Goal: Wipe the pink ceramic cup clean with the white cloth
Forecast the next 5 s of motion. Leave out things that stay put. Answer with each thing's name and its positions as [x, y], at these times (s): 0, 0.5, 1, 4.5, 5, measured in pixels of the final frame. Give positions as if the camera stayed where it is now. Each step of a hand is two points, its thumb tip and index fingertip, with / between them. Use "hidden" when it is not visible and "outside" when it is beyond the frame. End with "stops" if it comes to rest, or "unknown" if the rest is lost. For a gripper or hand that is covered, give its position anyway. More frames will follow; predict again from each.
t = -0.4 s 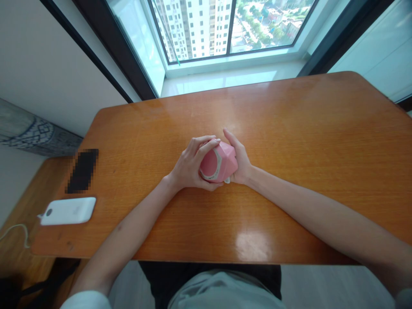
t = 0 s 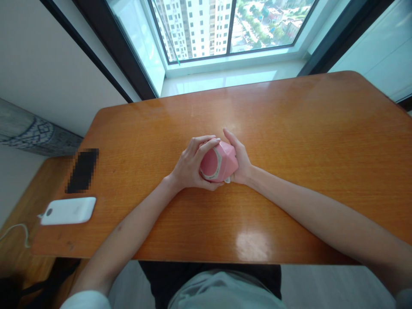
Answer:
white cloth: [228, 180] [228, 180] [229, 179] [228, 144] [227, 144]
right hand: [224, 129]/[213, 151] [224, 129]/[208, 150] [224, 127]/[208, 150] [218, 137]/[225, 155] [218, 137]/[220, 156]

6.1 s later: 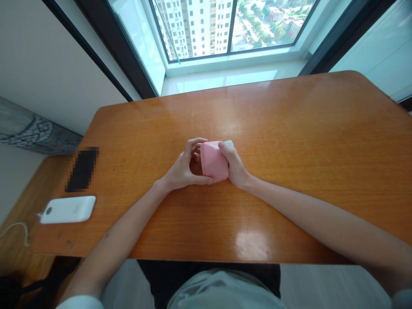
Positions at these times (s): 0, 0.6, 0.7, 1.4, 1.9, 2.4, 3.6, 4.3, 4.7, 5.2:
left hand: [212, 185]/[206, 143] [211, 197]/[206, 146] [210, 189]/[205, 151] [210, 184]/[209, 150] [210, 191]/[206, 142] [209, 188]/[209, 155] [207, 194]/[204, 152] [205, 189]/[206, 143] [209, 193]/[206, 152] [205, 185]/[206, 142]
right hand: [218, 140]/[210, 156] [213, 144]/[208, 157] [213, 143]/[209, 158] [218, 139]/[214, 156] [213, 144]/[214, 159] stops

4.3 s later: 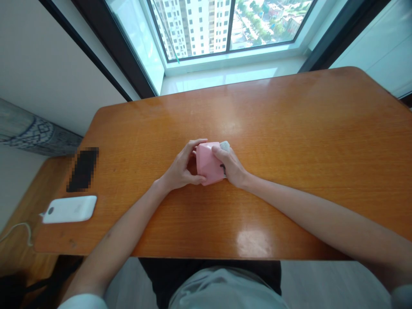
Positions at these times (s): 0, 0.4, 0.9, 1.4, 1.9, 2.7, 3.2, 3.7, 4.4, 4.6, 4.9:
pink faceted ceramic cup: [210, 163] [211, 163] [210, 162] [211, 162] [209, 163] [208, 164] [204, 160] [201, 161] [196, 155] stops
white cloth: [225, 148] [224, 146] [225, 146] [225, 145] [224, 147] [224, 149] [222, 156] [220, 163] [251, 114] [207, 136] [201, 144]
left hand: [205, 187]/[206, 141] [209, 191]/[206, 150] [205, 183]/[206, 141] [214, 187]/[208, 144] [211, 197]/[203, 142] [214, 197]/[205, 143] [214, 178]/[207, 137] [205, 174]/[205, 140] [196, 157]/[198, 135] [198, 157]/[197, 145] [197, 154]/[192, 152]
right hand: [210, 145]/[208, 159] [209, 145]/[206, 157] [211, 144]/[210, 158] [212, 140]/[210, 155] [210, 144]/[209, 158] [209, 144]/[207, 156] [207, 146]/[207, 159] [204, 159]/[215, 172] [258, 120]/[241, 120] [210, 157]/[202, 131] [201, 165]/[199, 133]

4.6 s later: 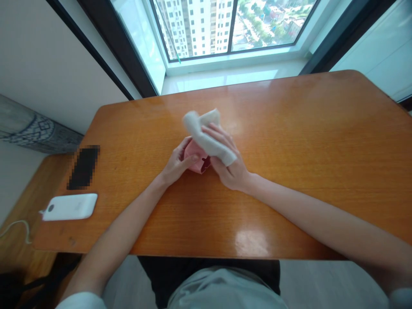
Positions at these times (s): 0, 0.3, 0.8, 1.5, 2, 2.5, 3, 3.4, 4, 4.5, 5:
pink faceted ceramic cup: [198, 155] [197, 157] [200, 155] [204, 151] [203, 151] [199, 155] [201, 154] [202, 153] [204, 151] stops
white cloth: [209, 136] [202, 144] [203, 150] [215, 135] [212, 137] [205, 146] [202, 150] [202, 150] [215, 135] [217, 134] [204, 148]
left hand: [199, 156]/[198, 145] [198, 153]/[193, 152] [211, 173]/[205, 164] [211, 168]/[202, 140] [210, 167]/[201, 142] [210, 168]/[203, 150] [209, 169]/[206, 158] unknown
right hand: [212, 156]/[204, 131] [203, 164]/[201, 133] [202, 172]/[191, 148] [218, 146]/[208, 125] [215, 151]/[206, 127] [206, 165]/[195, 141] [201, 173]/[188, 152] [202, 172]/[190, 149] [219, 149]/[207, 127] [220, 145]/[209, 125] [204, 168]/[193, 145]

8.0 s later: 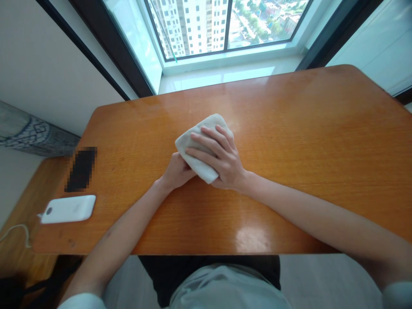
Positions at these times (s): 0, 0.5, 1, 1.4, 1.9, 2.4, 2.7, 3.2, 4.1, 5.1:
pink faceted ceramic cup: [198, 155] [198, 155] [200, 151] [198, 156] hidden hidden hidden [197, 154] [202, 149] [206, 148]
white cloth: [203, 147] [203, 142] [208, 137] [203, 142] [203, 148] [204, 147] [202, 145] [203, 140] [214, 133] [218, 132]
right hand: [201, 168]/[188, 150] [203, 160]/[192, 143] [210, 151]/[197, 136] [204, 160]/[191, 144] [197, 171]/[182, 155] [195, 171]/[182, 150] [199, 166]/[185, 146] [206, 156]/[192, 138] [216, 140]/[205, 125] [220, 137]/[209, 124]

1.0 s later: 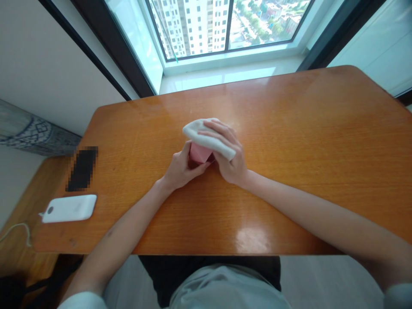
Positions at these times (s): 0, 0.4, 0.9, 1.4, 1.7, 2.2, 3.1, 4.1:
white cloth: [209, 137] [204, 143] [204, 148] [204, 147] [203, 145] [204, 141] [214, 134] [219, 132]
right hand: [211, 151]/[198, 136] [204, 160]/[191, 144] [198, 171]/[183, 155] [195, 172]/[182, 151] [199, 166]/[186, 147] [206, 157]/[192, 138] [217, 141]/[205, 125] [221, 137]/[209, 124]

